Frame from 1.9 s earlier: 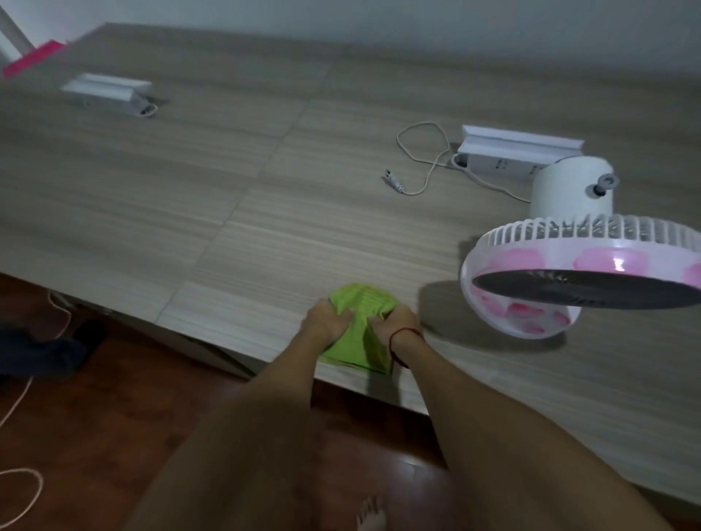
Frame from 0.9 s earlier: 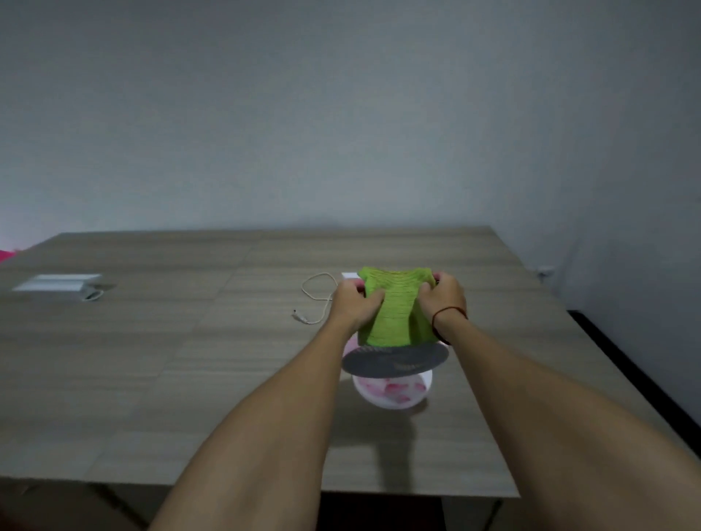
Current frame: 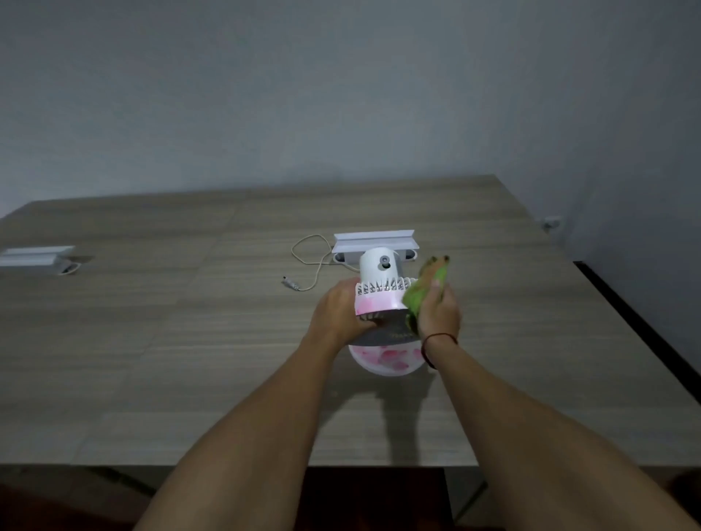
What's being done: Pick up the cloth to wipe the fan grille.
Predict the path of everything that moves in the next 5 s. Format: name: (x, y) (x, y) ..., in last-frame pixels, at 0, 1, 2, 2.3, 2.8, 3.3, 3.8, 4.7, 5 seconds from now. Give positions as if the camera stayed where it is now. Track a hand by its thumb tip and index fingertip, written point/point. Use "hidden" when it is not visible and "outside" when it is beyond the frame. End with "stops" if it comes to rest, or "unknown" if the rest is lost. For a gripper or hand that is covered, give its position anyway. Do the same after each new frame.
green cloth: (423, 287) (425, 282) (390, 268) (427, 309) (390, 274) (406, 283) (362, 275) (351, 271) (351, 271)
white and pink desk fan: (386, 312) (385, 294) (374, 289) (383, 286) (372, 285) (381, 298) (381, 298) (390, 282) (386, 280)
left hand: (385, 319)/(369, 294) (379, 304)/(366, 269) (375, 298)/(359, 263) (372, 296)/(362, 261) (371, 297)/(365, 273) (406, 260)/(383, 267) (331, 249)/(327, 257) (362, 256)/(356, 243) (346, 255)/(337, 246)
right hand: (440, 282)/(435, 285) (438, 277)/(426, 282) (404, 255)/(405, 250) (429, 268)/(407, 285) (397, 263)/(402, 248) (428, 283)/(426, 286) (391, 254)/(389, 258) (409, 253)/(403, 264) (407, 253)/(404, 266)

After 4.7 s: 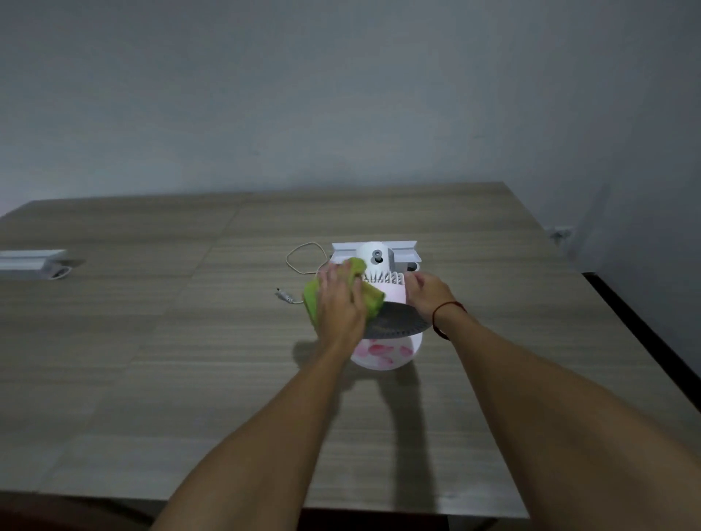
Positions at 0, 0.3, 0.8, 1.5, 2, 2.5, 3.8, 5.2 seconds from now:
green cloth: (342, 293) (343, 292) (340, 295) (337, 298) (331, 309) (333, 294) (406, 296) (406, 284)
white and pink desk fan: (386, 305) (381, 303) (380, 301) (379, 300) (375, 296) (380, 293) (374, 292) (373, 286)
left hand: (354, 278)/(349, 261) (337, 274)/(329, 263) (326, 281)/(327, 281) (328, 282)/(337, 286) (318, 280)/(336, 291) (327, 274)/(339, 284) (351, 269)/(343, 260) (342, 258)/(334, 255)
right hand: (407, 273)/(400, 284) (405, 273)/(402, 286) (411, 269)/(410, 284) (411, 270)/(409, 287) (410, 264)/(408, 279) (413, 264)/(409, 276) (422, 270)/(424, 259) (421, 258)/(406, 271)

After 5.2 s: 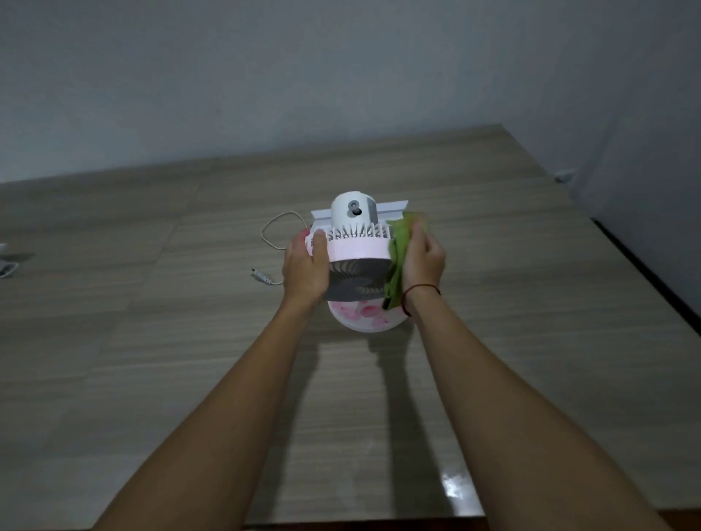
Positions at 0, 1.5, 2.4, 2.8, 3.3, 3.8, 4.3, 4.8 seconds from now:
green cloth: (399, 257) (372, 239) (336, 247) (339, 241) (316, 244) (318, 274) (310, 253) (335, 242)
white and pink desk fan: (359, 262) (352, 266) (362, 300) (376, 272) (377, 256) (365, 254) (367, 256) (365, 267)
left hand: (317, 232)/(308, 228) (324, 229)/(314, 228) (302, 228)/(289, 229) (376, 229)/(342, 206) (351, 225)/(346, 202) (295, 247)/(308, 260) (311, 235)/(309, 225) (403, 230)/(371, 200)
right hand: (416, 223)/(398, 241) (378, 212)/(379, 203) (365, 210)/(368, 211) (390, 221)/(381, 237) (394, 219)/(384, 236) (402, 217)/(394, 232) (394, 222)/(386, 227) (412, 186)/(392, 220)

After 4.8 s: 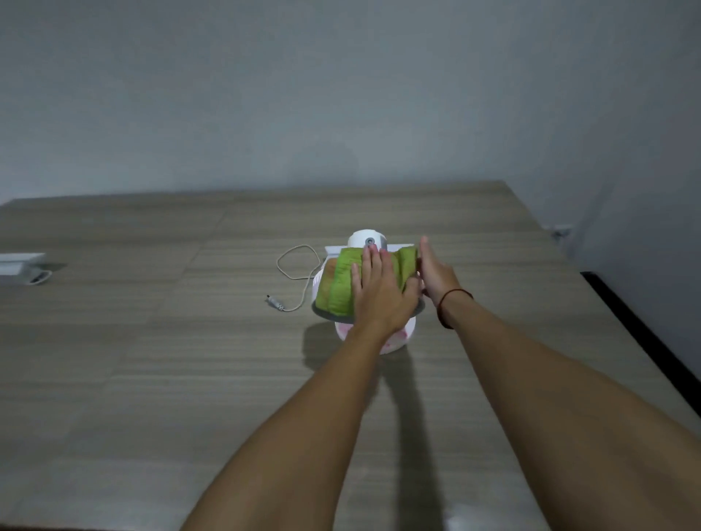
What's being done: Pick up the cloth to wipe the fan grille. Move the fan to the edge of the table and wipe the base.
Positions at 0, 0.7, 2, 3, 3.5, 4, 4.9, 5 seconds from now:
green cloth: (350, 280) (353, 277) (372, 432) (378, 452) (378, 452) (378, 452) (381, 451) (386, 443)
white and pink desk fan: (369, 296) (369, 296) (369, 296) (372, 275) (377, 323) (379, 363) (378, 415) (378, 415)
left hand: (408, 274)/(382, 246) (338, 244)/(366, 265) (361, 422)/(353, 397) (340, 318)/(338, 305) (335, 368)/(335, 350) (332, 415)/(330, 391) (362, 469)/(351, 462) (373, 464)/(359, 450)
right hand: (418, 238)/(399, 265) (368, 224)/(350, 239) (377, 427)/(378, 400) (412, 323)/(409, 317) (415, 371)/(411, 357) (426, 418)/(423, 405) (401, 462)/(418, 465) (414, 451)/(430, 450)

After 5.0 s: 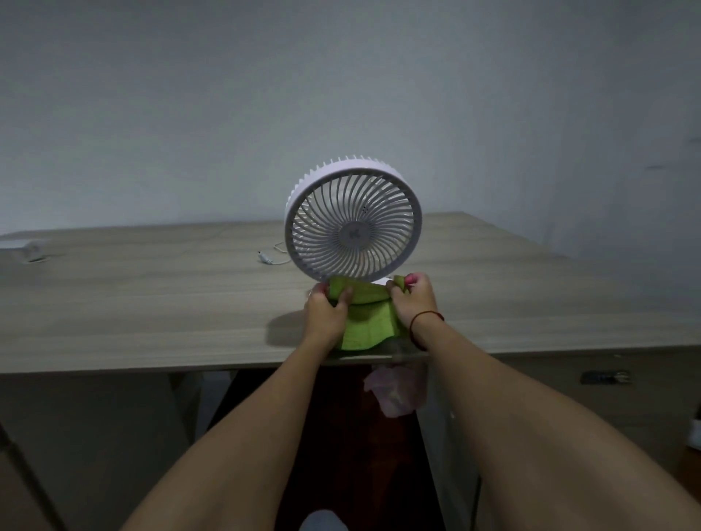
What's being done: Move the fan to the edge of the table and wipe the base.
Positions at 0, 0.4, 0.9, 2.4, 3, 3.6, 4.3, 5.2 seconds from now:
green cloth: (366, 314) (378, 317) (400, 292) (408, 307) (402, 302) (414, 302) (433, 305) (414, 297)
left hand: (352, 289)/(339, 290) (317, 298)/(308, 289) (324, 301)/(315, 290) (325, 301)/(317, 295) (325, 302)/(318, 296) (325, 301)/(318, 294) (326, 301)/(318, 293) (322, 299)/(316, 288)
right hand: (388, 282)/(403, 281) (378, 302)/(396, 279) (405, 284)/(409, 284) (392, 299)/(396, 288) (386, 294)/(390, 288) (381, 293)/(385, 295) (377, 294)/(385, 297) (385, 290)/(390, 285)

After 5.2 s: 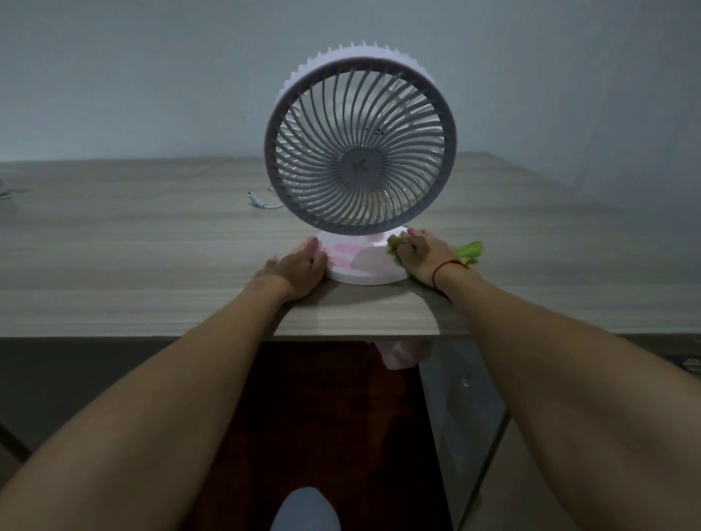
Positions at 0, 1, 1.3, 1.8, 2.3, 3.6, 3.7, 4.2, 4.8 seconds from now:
green cloth: (433, 253) (450, 264) (440, 267) (393, 286) (408, 282) (347, 288) (350, 291) (307, 263) (306, 258)
left hand: (322, 253)/(316, 238) (325, 255)/(313, 242) (326, 257)/(313, 242) (315, 243)/(303, 243) (373, 271)/(338, 286) (314, 248)/(293, 238) (340, 263)/(340, 261) (366, 260)/(331, 242) (356, 250)/(361, 243)
right hand: (400, 244)/(405, 237) (383, 258)/(390, 258) (392, 259)/(395, 253) (417, 246)/(412, 247) (406, 248)/(436, 259) (413, 256)/(406, 249) (406, 270)/(402, 260) (412, 273)/(404, 256) (408, 272)/(409, 254)

